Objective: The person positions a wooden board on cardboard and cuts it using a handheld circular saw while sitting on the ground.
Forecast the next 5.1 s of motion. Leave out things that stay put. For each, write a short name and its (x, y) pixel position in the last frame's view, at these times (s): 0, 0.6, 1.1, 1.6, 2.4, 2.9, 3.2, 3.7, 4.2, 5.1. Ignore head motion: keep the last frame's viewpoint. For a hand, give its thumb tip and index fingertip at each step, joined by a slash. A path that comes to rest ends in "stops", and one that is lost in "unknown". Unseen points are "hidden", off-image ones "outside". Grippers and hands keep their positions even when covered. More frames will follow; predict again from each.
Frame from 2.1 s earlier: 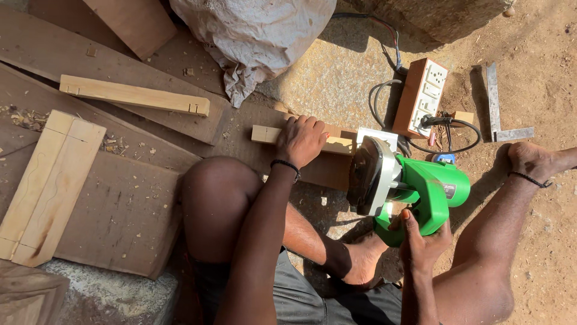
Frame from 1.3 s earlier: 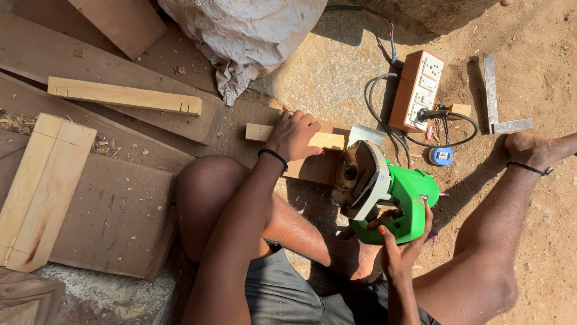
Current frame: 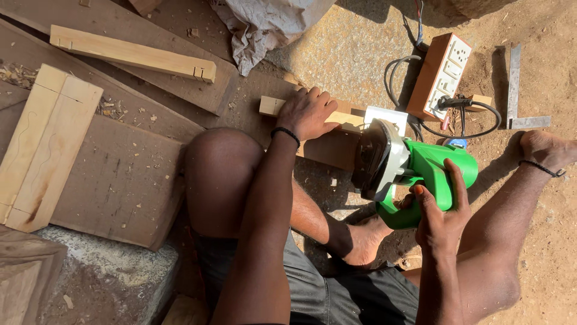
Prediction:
green circular saw: (412, 170) (401, 161) (396, 156) (398, 152) (398, 149) (398, 146) (399, 143) (396, 140) (396, 138) (395, 135)
left hand: (336, 126)/(328, 108) (334, 121)/(328, 106) (331, 118)/(328, 105) (332, 115)/(328, 100) (328, 112)/(327, 101) (326, 111)/(326, 102) (322, 108)/(325, 101) stops
right hand: (420, 187)/(445, 160) (416, 176)/(435, 158) (417, 180)/(429, 152) (421, 176)/(432, 150) (421, 169)/(429, 146) (420, 166)/(429, 140) (423, 166)/(431, 140) (420, 160)/(430, 135) (421, 156)/(431, 133) (421, 153)/(432, 125)

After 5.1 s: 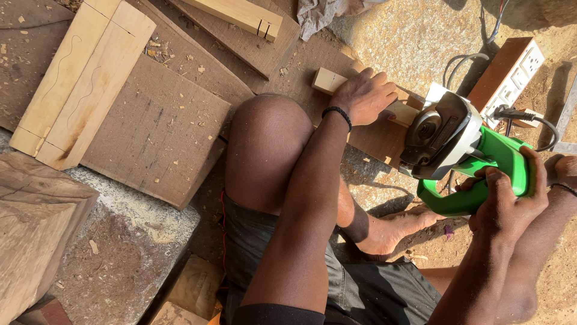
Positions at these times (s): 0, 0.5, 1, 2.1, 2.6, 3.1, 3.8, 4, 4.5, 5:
green circular saw: (465, 150) (466, 146) (467, 145) (520, 124) (562, 240) (521, 256) (509, 275) (494, 274) (488, 273) (476, 268)
short pale wooden batten: (370, 99) (370, 97) (369, 97) (372, 100) (362, 128) stops
left hand: (378, 100)/(382, 98) (381, 98)/(382, 98) (380, 99)/(380, 100) (387, 114)/(380, 101) (378, 133)/(383, 130) (377, 142)/(385, 128) (383, 147)/(395, 122) (380, 150)/(390, 123) (376, 155)/(382, 121) (378, 154)/(381, 121)
right hand: (492, 175)/(514, 148) (495, 171)/(514, 147) (497, 170)/(516, 145) (553, 152)/outside outside (543, 283)/(564, 260) (519, 303)/(543, 279) (505, 302)/(523, 277) (499, 296)/(516, 270) (488, 289)/(504, 262)

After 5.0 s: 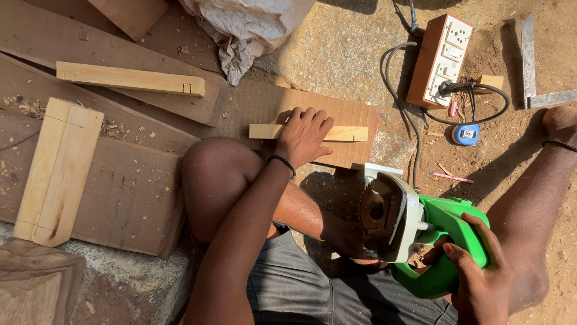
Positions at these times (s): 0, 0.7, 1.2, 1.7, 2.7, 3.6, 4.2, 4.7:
green circular saw: (422, 230) (408, 233) (459, 199) (458, 196) (477, 185) (497, 200) stops
short pale wooden batten: (308, 133) (308, 131) (306, 131) (305, 129) (302, 128) (381, 204) (375, 236) (361, 238)
left hand: (330, 151)/(321, 122) (332, 143)/(324, 123) (330, 142)/(324, 122) (329, 141)/(325, 120) (325, 143)/(325, 122) (379, 232)/(407, 230) (344, 188)/(336, 152) (369, 231)/(364, 216)
right hand: (448, 248)/(461, 217) (446, 245)/(452, 211) (516, 211)/(516, 188) (515, 207)/(512, 195) (544, 176)/(557, 194) (370, 272)/(388, 235) (396, 286)/(359, 279) (349, 280)/(320, 274)

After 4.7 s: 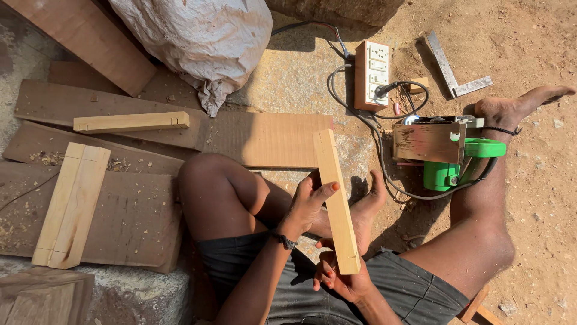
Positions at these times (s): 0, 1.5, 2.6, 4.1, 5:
short pale wooden batten: (337, 201) (335, 183) (335, 189) (342, 191) (326, 233)
wooden marking gauge: (476, 305) (486, 304) (491, 237) (455, 242) (410, 223)
left hand: (335, 187)/(334, 183) (331, 196)/(336, 180) (333, 196)/(336, 184) (348, 176)/(348, 174) (319, 227)/(337, 223)
right hand: (341, 244)/(316, 247) (488, 299)/(494, 304) (486, 252)/(494, 241) (470, 258)/(462, 256) (413, 234)/(419, 232)

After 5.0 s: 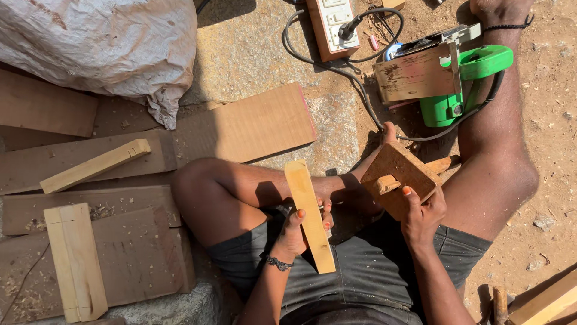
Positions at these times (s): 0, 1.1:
short pale wooden batten: (310, 217) (335, 236)
wooden marking gauge: (401, 179) (388, 176)
left hand: (299, 214)/(321, 201) (340, 236)/(352, 244)
right hand: (407, 188)/(415, 183) (394, 184)/(397, 167)

